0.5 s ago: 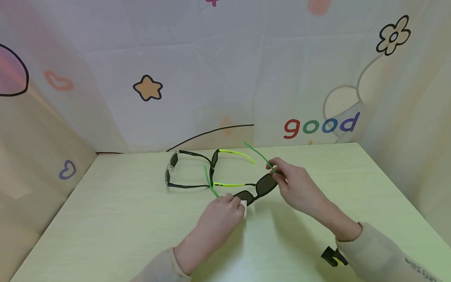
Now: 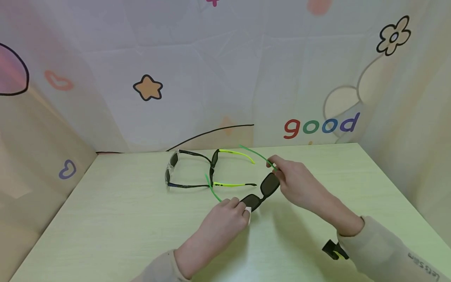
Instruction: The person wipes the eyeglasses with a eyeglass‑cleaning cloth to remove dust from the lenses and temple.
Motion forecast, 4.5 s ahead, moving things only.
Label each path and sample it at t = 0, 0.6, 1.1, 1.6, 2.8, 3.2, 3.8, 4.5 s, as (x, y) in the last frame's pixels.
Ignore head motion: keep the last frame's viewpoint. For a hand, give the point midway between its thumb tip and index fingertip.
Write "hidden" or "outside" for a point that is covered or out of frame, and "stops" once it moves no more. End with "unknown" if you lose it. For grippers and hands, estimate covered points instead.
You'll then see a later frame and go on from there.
sunglasses with green temples: (261, 196) (270, 193) (260, 185) (259, 180) (266, 181) (271, 181) (277, 183) (270, 183)
white cleaning cloth: (248, 214) (258, 216) (253, 212) (253, 211) (247, 212) (241, 213) (232, 213) (244, 220)
left hand: (238, 209) (246, 208) (241, 204) (247, 203) (241, 207) (237, 208) (228, 208) (241, 211)
right hand: (269, 168) (272, 161) (266, 167) (256, 175) (263, 172) (267, 171) (272, 174) (267, 173)

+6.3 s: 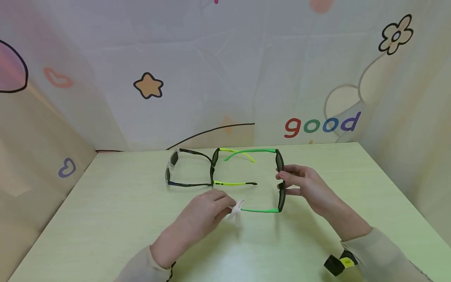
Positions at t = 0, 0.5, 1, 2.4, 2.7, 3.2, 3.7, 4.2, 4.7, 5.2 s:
sunglasses with green temples: (282, 179) (276, 179) (268, 180) (284, 179) (286, 182) (278, 194) (273, 199) (265, 203) (258, 207) (257, 209)
white cleaning cloth: (236, 210) (241, 211) (252, 213) (226, 202) (216, 189) (215, 184) (217, 179) (227, 180) (236, 179) (239, 179)
left hand: (234, 205) (238, 205) (248, 206) (223, 197) (215, 186) (216, 181) (218, 179) (225, 178) (234, 176) (236, 177)
right hand: (277, 170) (272, 170) (265, 171) (279, 170) (281, 171) (272, 182) (267, 185) (257, 191) (251, 193) (251, 194)

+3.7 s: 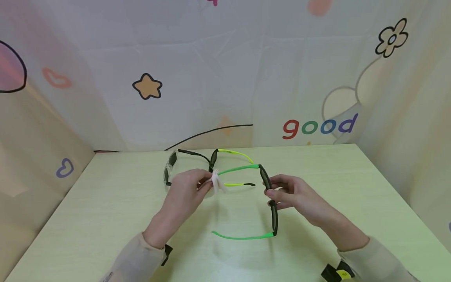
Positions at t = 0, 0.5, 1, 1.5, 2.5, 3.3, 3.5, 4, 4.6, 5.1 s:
sunglasses with green temples: (271, 199) (263, 204) (256, 208) (255, 209) (268, 200) (259, 206) (258, 208) (265, 204) (276, 195) (276, 195)
white cleaning cloth: (216, 179) (225, 180) (235, 179) (238, 179) (224, 176) (238, 180) (239, 180) (235, 178) (225, 176) (225, 174)
left hand: (217, 180) (224, 178) (233, 177) (234, 177) (223, 174) (236, 175) (237, 177) (233, 176) (223, 175) (223, 173)
right hand: (265, 186) (255, 191) (249, 193) (249, 194) (263, 188) (253, 193) (251, 194) (258, 192) (271, 182) (270, 183)

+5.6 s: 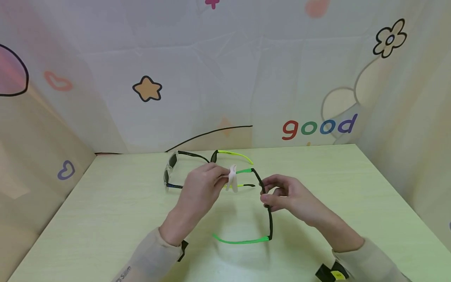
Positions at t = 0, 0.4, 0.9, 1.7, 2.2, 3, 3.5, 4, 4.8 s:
sunglasses with green temples: (267, 202) (263, 208) (269, 202) (281, 189) (282, 182) (283, 175) (282, 173) (281, 173) (278, 167)
white cleaning cloth: (233, 177) (240, 181) (233, 180) (214, 180) (214, 186) (218, 193) (217, 197) (216, 198) (216, 207)
left hand: (231, 175) (237, 178) (230, 178) (213, 180) (213, 183) (216, 191) (216, 193) (215, 195) (215, 200)
right hand: (259, 190) (255, 194) (261, 191) (277, 177) (279, 173) (280, 169) (281, 167) (280, 161) (239, 179)

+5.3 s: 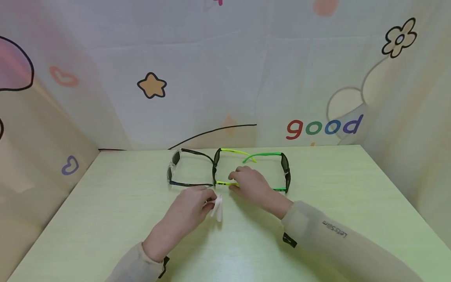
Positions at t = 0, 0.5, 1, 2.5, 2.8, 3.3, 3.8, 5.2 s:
sunglasses with yellow temples: (215, 167) (215, 167) (216, 163) (228, 158) (225, 172) (230, 176) (230, 175) (227, 171)
white cleaning cloth: (218, 207) (218, 206) (216, 200) (215, 171) (221, 177) (228, 181) (239, 183) (231, 176)
left hand: (217, 200) (217, 199) (216, 195) (216, 170) (219, 173) (228, 177) (238, 180) (233, 177)
right hand: (231, 182) (226, 184) (230, 179) (248, 177) (251, 177) (250, 173) stops

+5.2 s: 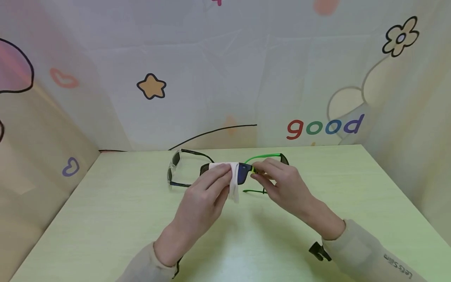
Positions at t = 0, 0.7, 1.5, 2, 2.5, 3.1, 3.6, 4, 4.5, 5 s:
sunglasses with yellow temples: (226, 172) (224, 174) (230, 174) (228, 174) (229, 172) (229, 174) (230, 175) (230, 172) (235, 168) (234, 167)
white cleaning cloth: (230, 177) (236, 178) (235, 182) (239, 181) (236, 181) (236, 179) (241, 180) (242, 181) (229, 175) (222, 174)
left hand: (233, 178) (238, 182) (235, 179) (241, 184) (237, 186) (236, 182) (244, 186) (243, 186) (231, 178) (221, 174)
right hand: (251, 173) (250, 176) (254, 175) (253, 176) (255, 175) (254, 176) (255, 177) (257, 174) (261, 170) (265, 169)

